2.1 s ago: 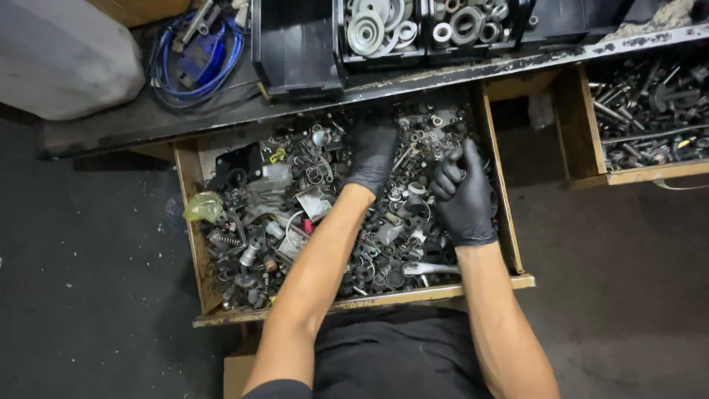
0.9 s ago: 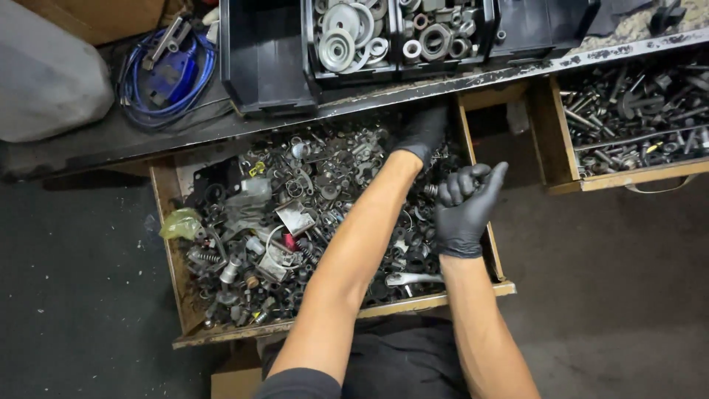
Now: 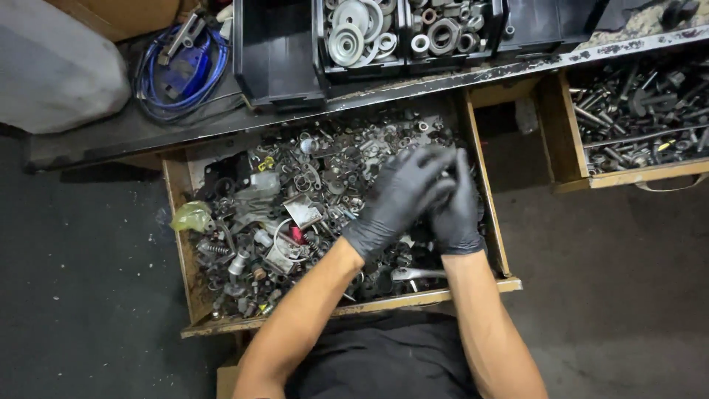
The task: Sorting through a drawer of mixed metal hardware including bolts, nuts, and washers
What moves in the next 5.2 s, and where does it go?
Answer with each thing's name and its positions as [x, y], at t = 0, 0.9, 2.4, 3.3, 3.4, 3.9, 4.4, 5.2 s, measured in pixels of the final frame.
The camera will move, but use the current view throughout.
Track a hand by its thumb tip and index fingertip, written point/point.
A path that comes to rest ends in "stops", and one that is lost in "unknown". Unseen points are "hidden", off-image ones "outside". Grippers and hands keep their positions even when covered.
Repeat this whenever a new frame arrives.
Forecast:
first handful of small steel nuts: hidden [455, 172] [459, 179] [453, 184] [451, 184] [443, 186] [426, 191] [431, 183]
left hand: [448, 177]/[446, 161] [410, 166]/[407, 163] [409, 172]/[412, 157] [410, 167]/[409, 164] [391, 152]/[390, 157] [401, 139]/[402, 137] [424, 190]/[420, 177] [337, 143]/[325, 129]
right hand: [468, 144]/[446, 152] [491, 145]/[460, 142] [491, 150]/[463, 144] [468, 150]/[454, 168] [471, 148]/[459, 174] [463, 150]/[446, 166] [436, 149]/[424, 171] [453, 154]/[425, 158]

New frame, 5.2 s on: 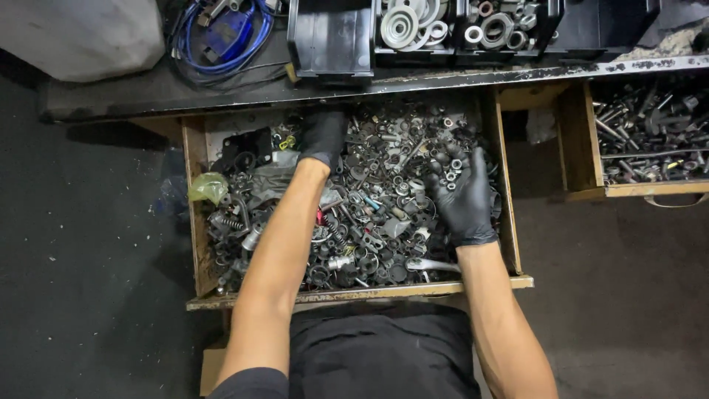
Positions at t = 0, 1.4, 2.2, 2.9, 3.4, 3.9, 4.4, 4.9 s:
first handful of small steel nuts: [453, 174] [442, 176] hidden hidden hidden hidden [403, 209] [435, 212]
square silver metal plate: [330, 198] [330, 198] [311, 191] [318, 198] [328, 201] stops
left hand: [361, 127]/[350, 112] [417, 177]/[426, 158] [405, 189]/[374, 153] [379, 199]/[379, 177] [347, 139]/[344, 137] [364, 143]/[363, 144] [342, 161]/[339, 151] [322, 168]/[310, 163]
right hand: [479, 147]/[450, 148] [479, 148]/[436, 147] [479, 148]/[469, 179] [472, 149]/[466, 179] [471, 150]/[462, 178] [456, 170]/[452, 200] [420, 184]/[398, 183] [447, 185]/[430, 184]

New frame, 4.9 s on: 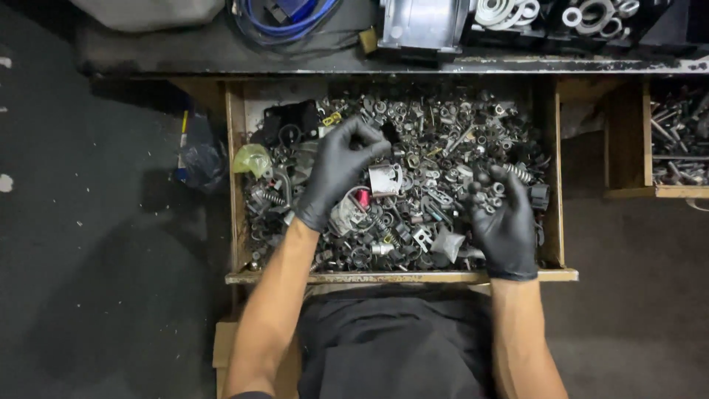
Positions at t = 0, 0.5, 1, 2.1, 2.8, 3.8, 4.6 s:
first handful of small steel nuts: [492, 196] [494, 195] [488, 204] [495, 204] [524, 204] [501, 204] [471, 192]
left hand: [391, 144]/[377, 138] [389, 130]/[375, 126] [410, 152]/[400, 104] [424, 154]/[422, 133] [418, 183]/[422, 187] [371, 113]/[369, 110] [444, 161]/[441, 149]
right hand: [508, 170]/[489, 167] [514, 172]/[497, 170] [503, 175]/[486, 177] [512, 175]/[490, 178] [544, 170]/[532, 194] [520, 168]/[507, 197] [510, 163]/[471, 163]

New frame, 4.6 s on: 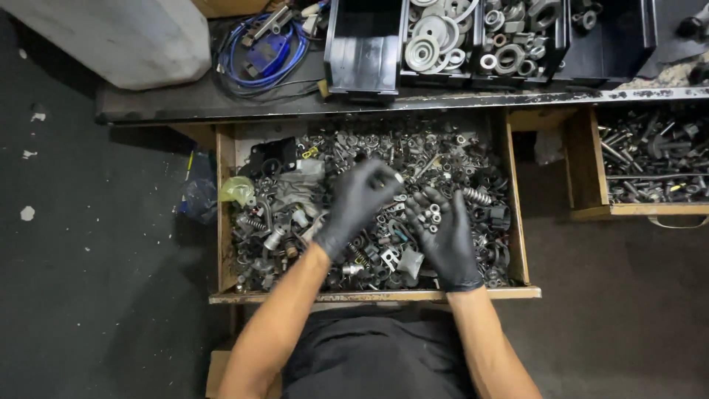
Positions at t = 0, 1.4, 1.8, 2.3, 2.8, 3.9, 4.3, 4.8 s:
first handful of small steel nuts: [431, 216] [438, 209] [467, 176] [513, 123] [576, 50] stops
left hand: [403, 188]/[401, 178] [427, 194]/[424, 174] [377, 144]/[372, 144] [386, 132]/[383, 133] [377, 135]/[376, 138] [448, 199]/[460, 160] [389, 182]/[380, 168] [364, 150]/[359, 143]
right hand: [461, 189]/[428, 190] [454, 174]/[436, 185] [475, 190]/[468, 217] [638, 60]/[606, 104] [641, 25]/[608, 21] [609, 68]/[625, 54] [557, 145]/[553, 111] [437, 181]/[430, 163]

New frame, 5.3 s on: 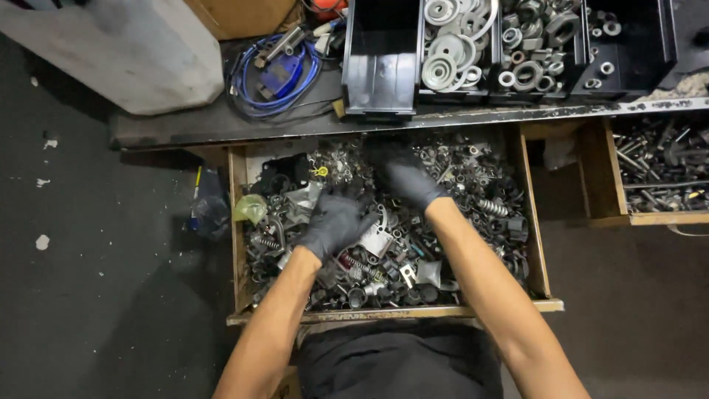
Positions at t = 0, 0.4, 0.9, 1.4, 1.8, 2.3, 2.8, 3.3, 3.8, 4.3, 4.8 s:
second handful of small steel nuts: hidden hidden hidden hidden [444, 188] [435, 200] [419, 194] [436, 196] [450, 198] [435, 194] [433, 197]
left hand: [378, 217]/[373, 198] [361, 204]/[359, 189] [383, 180]/[382, 172] [401, 182]/[391, 168] [399, 161]/[397, 152] [367, 166]/[368, 168] [403, 168]/[399, 162] [377, 176]/[377, 177] [375, 172]/[372, 173] [364, 163]/[356, 160] [388, 170]/[387, 157]
right hand: [379, 178]/[378, 170] [398, 199]/[402, 188] [431, 205]/[434, 196] [435, 176]/[423, 166] [454, 158]/[444, 175] [448, 173]/[434, 182] [435, 163]/[413, 167] [458, 164]/[449, 183] [464, 176]/[446, 180] [444, 171]/[424, 170] [437, 172]/[424, 186]

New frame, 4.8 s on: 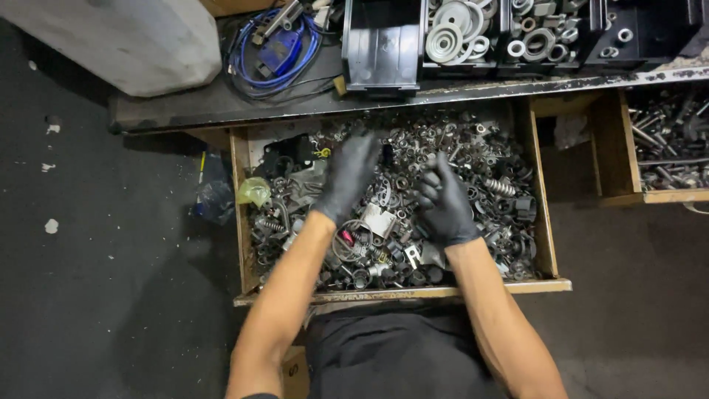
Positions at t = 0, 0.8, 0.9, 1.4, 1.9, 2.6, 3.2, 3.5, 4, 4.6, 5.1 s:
second handful of small steel nuts: [439, 178] [437, 182] [427, 178] [477, 186] [447, 183] [466, 194] [461, 193] [458, 192] [453, 191] hidden hidden
large shiny flange nut: hidden hidden hidden hidden [457, 172] [474, 184] [479, 181] [482, 187] [456, 179] [481, 193] [476, 189]
left hand: [392, 151]/[391, 137] [397, 167]/[394, 159] [420, 173]/[417, 161] [388, 187]/[388, 185] [452, 169]/[453, 158] [413, 184]/[408, 176] [395, 165]/[390, 162] [401, 174]/[402, 170] [434, 166]/[438, 142] [387, 175]/[384, 174] [404, 143]/[396, 140]
right hand: [442, 151]/[429, 166] [454, 151]/[427, 155] [445, 146]/[416, 148] [504, 159]/[480, 165] [473, 143]/[451, 152] [490, 161]/[472, 170] [495, 147]/[482, 172] [499, 156]/[485, 177] [477, 157]/[454, 156] [494, 160]/[487, 184] [495, 175]/[483, 178]

